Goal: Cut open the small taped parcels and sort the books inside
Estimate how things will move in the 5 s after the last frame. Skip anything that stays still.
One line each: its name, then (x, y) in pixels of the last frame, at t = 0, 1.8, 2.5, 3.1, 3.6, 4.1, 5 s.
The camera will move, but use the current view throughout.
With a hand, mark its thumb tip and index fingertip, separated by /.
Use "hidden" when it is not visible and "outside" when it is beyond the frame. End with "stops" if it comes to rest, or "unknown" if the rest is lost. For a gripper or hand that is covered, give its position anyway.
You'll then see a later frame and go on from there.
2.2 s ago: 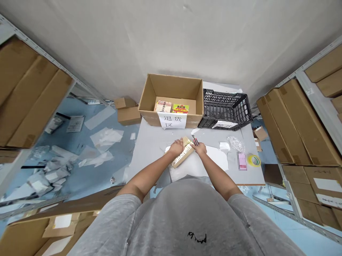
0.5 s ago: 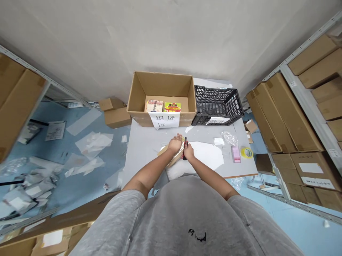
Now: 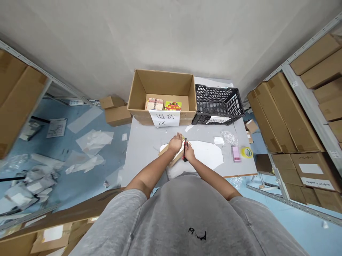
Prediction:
small taped cardboard parcel: (175, 154) (176, 145) stops
red and black utility knife: (185, 150) (193, 137) (193, 140) (195, 150) (195, 151) stops
left hand: (181, 140)/(180, 133) (181, 154)/(183, 139) (187, 155)/(185, 146) (188, 147)/(186, 144) (189, 146)/(187, 145) stops
right hand: (186, 144)/(184, 144) (186, 141)/(190, 138) (186, 142)/(189, 141) (193, 145)/(192, 145) (193, 148)/(192, 147) (192, 149)/(191, 147) (192, 149)/(190, 149)

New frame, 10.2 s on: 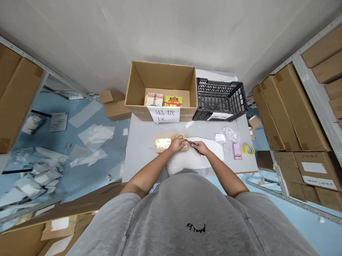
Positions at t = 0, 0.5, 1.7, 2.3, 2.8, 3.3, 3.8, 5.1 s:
red and black utility knife: (194, 146) (193, 146) (192, 153) (190, 150) (190, 152) (190, 150) (196, 145) (192, 156)
left hand: (186, 144)/(184, 146) (186, 144)/(184, 146) (181, 142)/(179, 144) (182, 143)/(179, 145) (182, 144)/(180, 145) (184, 145)/(183, 146) (168, 141)/(168, 142) unknown
right hand: (191, 145)/(189, 145) (190, 145)/(189, 145) (188, 147)/(188, 147) (187, 146)/(187, 146) (187, 147)/(187, 147) (187, 146)/(187, 146) (197, 148)/(197, 143) (184, 139)/(185, 138)

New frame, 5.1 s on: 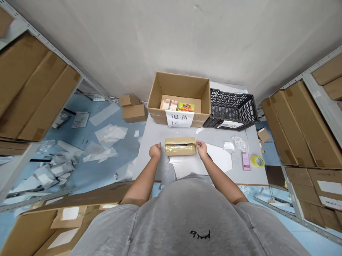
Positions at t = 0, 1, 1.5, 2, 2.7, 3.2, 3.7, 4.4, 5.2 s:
right hand: (195, 142)/(195, 141) (187, 149)/(187, 137) (189, 146)/(190, 135) (199, 140)/(198, 135) (187, 156)/(194, 141) stops

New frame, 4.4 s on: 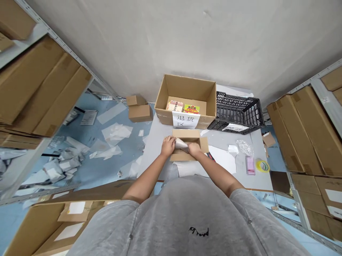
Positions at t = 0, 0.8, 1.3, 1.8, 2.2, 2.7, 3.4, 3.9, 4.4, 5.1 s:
white protective wrap: (187, 146) (189, 145) (189, 146) (186, 144) (186, 147) (187, 146) (195, 151) hidden hidden hidden
left hand: (174, 142)/(178, 138) (179, 135)/(180, 136) (181, 140)/(182, 139) (184, 138)/(183, 138) (185, 140)/(186, 139) (182, 145)/(183, 140) (182, 142)/(185, 139) (184, 140)/(183, 138) unknown

